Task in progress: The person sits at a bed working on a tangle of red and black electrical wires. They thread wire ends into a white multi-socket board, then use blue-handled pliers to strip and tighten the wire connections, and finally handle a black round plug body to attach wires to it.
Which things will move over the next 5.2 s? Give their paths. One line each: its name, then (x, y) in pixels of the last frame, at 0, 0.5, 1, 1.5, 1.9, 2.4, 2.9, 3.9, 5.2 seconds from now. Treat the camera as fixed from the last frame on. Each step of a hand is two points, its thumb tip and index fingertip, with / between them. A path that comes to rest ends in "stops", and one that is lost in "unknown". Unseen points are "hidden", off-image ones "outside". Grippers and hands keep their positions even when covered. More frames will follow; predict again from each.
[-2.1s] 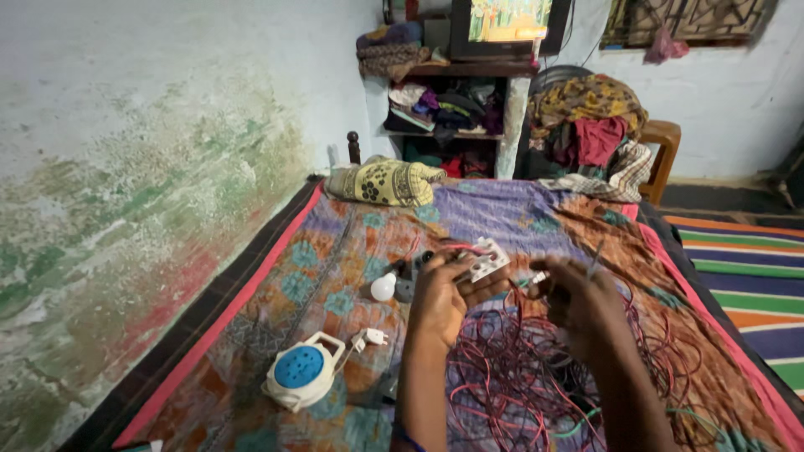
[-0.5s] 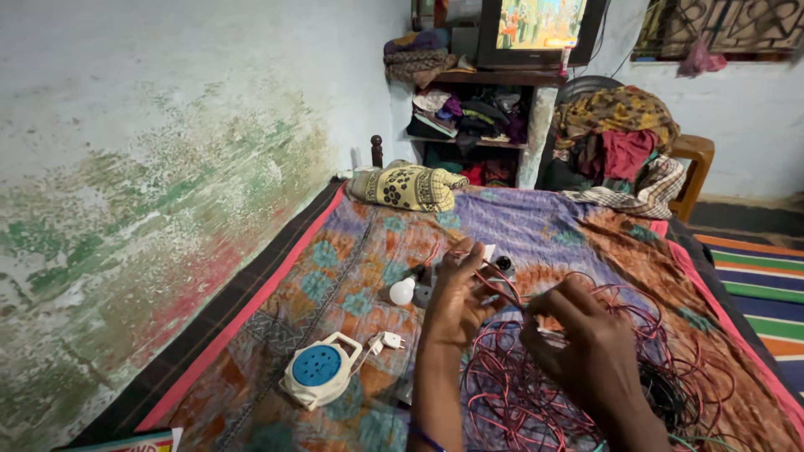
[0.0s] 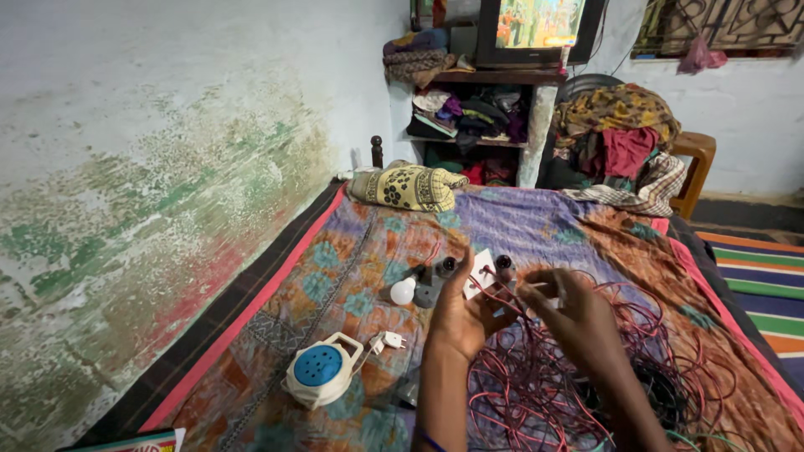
white socket plate: (480, 274) (484, 277) (489, 280) (482, 277) (482, 277) (493, 279) (500, 280) (500, 276) (493, 280)
red and black twisted wire: (509, 295) (516, 293) (504, 290) (511, 293) (523, 286) (525, 273) (540, 260) (518, 249) (505, 266)
thin tester screwdriver: hidden (555, 284) (531, 296) (568, 293) (581, 296) (633, 281) (635, 268) (563, 293) (541, 293)
left hand: (465, 257)/(491, 269) (471, 253)/(490, 254) (486, 256)/(492, 254) (474, 249)/(489, 257) (450, 244)/(495, 257) (455, 246)/(503, 258) (456, 246)/(510, 259) (460, 235)/(517, 261) (448, 252)/(475, 271)
right hand: (524, 292)/(532, 281) (534, 302)/(526, 278) (505, 310)/(504, 310) (534, 317)/(536, 320) (537, 311)/(521, 317) (572, 290)/(549, 265) (580, 260)/(553, 249) (528, 298)/(522, 286) (513, 300)/(517, 288)

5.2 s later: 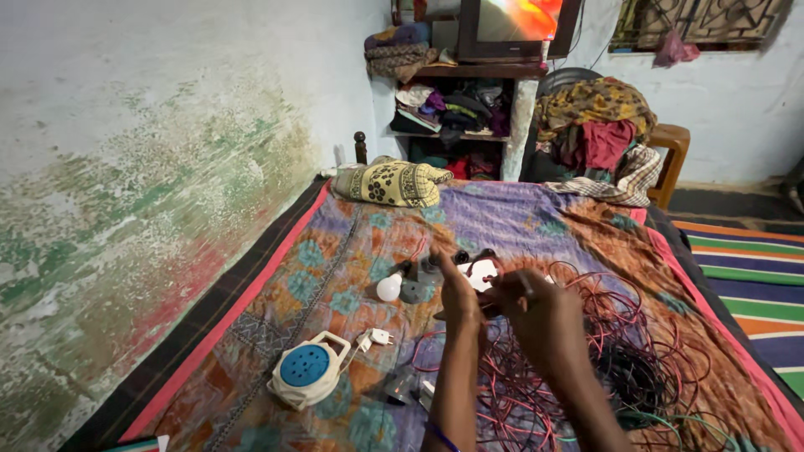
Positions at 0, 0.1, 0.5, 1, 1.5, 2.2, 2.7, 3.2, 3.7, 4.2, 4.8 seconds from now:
white socket plate: (479, 274) (477, 274) (511, 261) (525, 263) (523, 269) (520, 279) (511, 279) (484, 276) (476, 269) (503, 290) (489, 286)
red and black twisted wire: (490, 260) (485, 264) (539, 241) (548, 244) (534, 251) (529, 271) (526, 282) (517, 278) (511, 276) (530, 298) (513, 290)
thin tester screwdriver: (525, 285) (506, 289) (510, 294) hidden hidden hidden hidden hidden (493, 322) hidden hidden
left hand: (433, 247)/(461, 265) (434, 251)/(470, 273) (487, 260)/(504, 262) (501, 269)/(510, 265) (497, 273)/(501, 272) (479, 283)/(479, 275) (455, 296)/(456, 290) (477, 273)/(480, 274) (464, 271)/(467, 259) (492, 290)/(493, 277) (478, 286)/(478, 275)
right hand: (498, 293)/(502, 281) (491, 292)/(497, 289) (532, 275)/(537, 272) (533, 278)/(539, 281) (519, 290)/(534, 258) (512, 306)/(527, 260) (499, 304)/(521, 261) (502, 301)/(521, 251) (477, 323)/(469, 316) (509, 275)/(496, 280) (491, 283)/(476, 290)

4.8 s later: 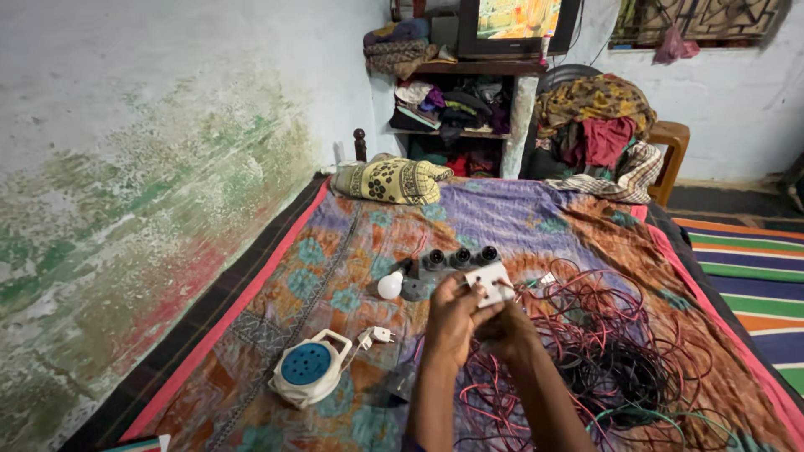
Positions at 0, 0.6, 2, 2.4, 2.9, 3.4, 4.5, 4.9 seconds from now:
white socket plate: (490, 284) (436, 262) (543, 105) (511, 231) (498, 288) (496, 295) (495, 292) (505, 298)
red and black twisted wire: (514, 288) (484, 274) (575, 192) (531, 282) (529, 293) (521, 300) (517, 299) (527, 304)
thin tester screwdriver: hidden hidden hidden hidden hidden (538, 290) (562, 298) (537, 293)
left hand: (479, 284)/(479, 273) (430, 267)/(419, 250) (551, 93)/(526, 87) (517, 217)/(505, 211) (501, 292)/(499, 293) (495, 297)/(495, 299) (502, 297)/(497, 286) (513, 301)/(509, 292)
right hand: (492, 281)/(477, 288) (616, 229)/(618, 250) (578, 214)/(576, 222) (576, 214)/(573, 219) (644, 250)/(634, 247) (523, 303)/(531, 301) (530, 308)/(532, 311) (525, 304)/(537, 311)

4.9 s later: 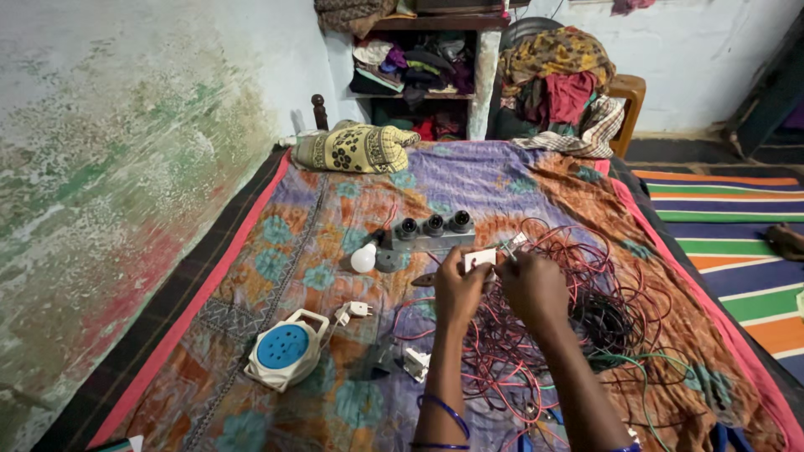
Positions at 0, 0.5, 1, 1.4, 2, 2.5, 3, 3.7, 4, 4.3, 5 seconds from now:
white socket plate: (480, 261) (475, 271) (470, 265) (440, 254) (474, 255) (462, 249) (443, 264) (464, 271) (458, 266) (454, 263) (461, 256)
red and black twisted wire: (501, 265) (496, 271) (487, 261) (468, 248) (507, 254) (487, 274) (465, 227) (480, 244) (487, 235) (485, 234) (479, 251)
thin tester screwdriver: (510, 254) (540, 261) (520, 254) hidden hidden hidden hidden (532, 242) (549, 236) (549, 236) (524, 257)
left hand: (487, 263)/(483, 255) (465, 262)/(469, 254) (456, 260)/(464, 256) (418, 252)/(442, 243) (447, 247)/(469, 243) (446, 230)/(454, 230) (427, 247)/(437, 234) (453, 243)/(469, 247) (447, 240)/(470, 240) (446, 232)/(472, 229) (449, 225)/(474, 238)
right hand: (499, 265)/(511, 270) (512, 274)/(511, 275) (496, 264)/(501, 260) (479, 287)/(463, 287) (503, 247)/(483, 249) (469, 269)/(454, 279) (512, 252)/(498, 257) (484, 231)/(486, 227) (500, 220)/(491, 211) (490, 234)/(481, 218) (489, 250)/(482, 244)

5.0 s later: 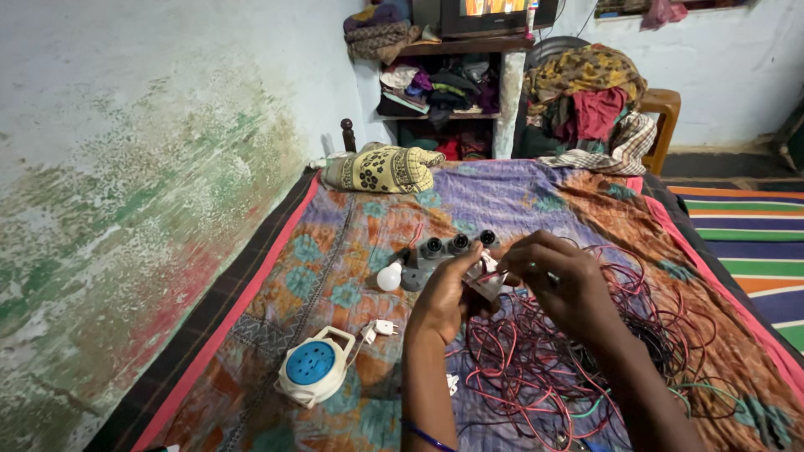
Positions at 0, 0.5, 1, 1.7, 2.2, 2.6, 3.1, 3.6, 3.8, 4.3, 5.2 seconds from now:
white socket plate: (486, 276) (481, 272) (473, 280) (539, 312) (496, 348) (492, 362) (494, 354) (484, 354) (484, 348) (483, 338) (483, 335)
red and black twisted wire: (505, 271) (499, 269) (506, 247) (554, 340) (480, 306) (473, 319) (475, 311) (475, 293) (481, 283) (480, 272) (487, 265)
thin tester screwdriver: (551, 277) (529, 262) (572, 232) hidden hidden (516, 302) (523, 301) (516, 279) (526, 292) (524, 293) hidden
small white switch: (368, 333) (368, 333) (368, 333) (368, 333) (374, 326) (381, 330) (401, 298) (456, 265) (465, 257) (466, 247) (479, 243)
white two-pin plug: (384, 328) (384, 328) (384, 328) (384, 328) (402, 345) stops
left hand: (474, 245)/(500, 258) (471, 239)/(498, 254) (468, 259)/(481, 259) (362, 294)/(361, 304) (379, 326)/(371, 315) (388, 331)/(384, 324) (411, 297)/(390, 295) (446, 264)/(445, 262) (455, 260)/(449, 264) (457, 252)/(455, 245) (469, 251)/(466, 232)
right hand: (514, 270)/(507, 264) (509, 278)/(511, 268) (525, 233)/(513, 236) (523, 270)/(514, 271) (484, 304)/(474, 303) (478, 310)/(475, 323) (481, 302)/(480, 311) (477, 297)/(479, 303) (482, 292)/(482, 295) (488, 275)/(494, 282) (493, 270)/(500, 276)

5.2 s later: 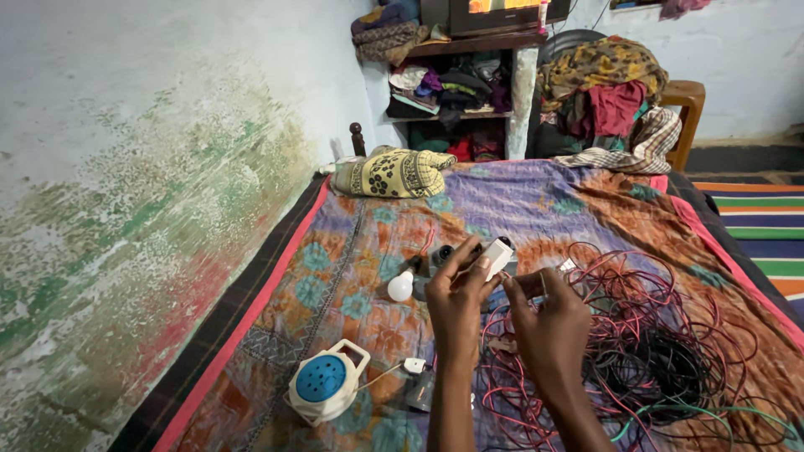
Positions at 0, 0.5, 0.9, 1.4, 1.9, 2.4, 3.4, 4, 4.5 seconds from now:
white socket plate: (500, 351) (500, 349) (501, 352) (482, 317) (522, 280) (517, 270) (491, 267) (488, 255) (496, 265)
red and black twisted wire: (504, 276) (501, 280) (500, 290) (465, 280) (480, 282) (512, 263) (501, 276) (508, 268) (508, 273)
thin tester screwdriver: hidden hidden hidden (557, 315) hidden hidden (539, 276) (568, 278) (541, 277)
small white switch: (495, 259) (492, 262) (488, 265) (432, 242) (420, 271) (482, 314) (474, 307) (476, 298) (477, 305)
left hand: (484, 261)/(480, 241) (493, 260)/(496, 256) (502, 275)/(490, 257) (447, 250)/(437, 239) (428, 265)/(424, 260) (504, 282)/(492, 265) (492, 271)/(485, 271) (487, 259)/(483, 255) (495, 269)/(491, 260)
right hand: (510, 281)/(517, 287) (503, 284)/(511, 288) (502, 290)/(505, 292) (515, 341)/(497, 309) (539, 282)/(534, 292) (535, 274)/(532, 292) (509, 278)/(520, 281) (520, 284)/(519, 295) (510, 280)/(518, 289)

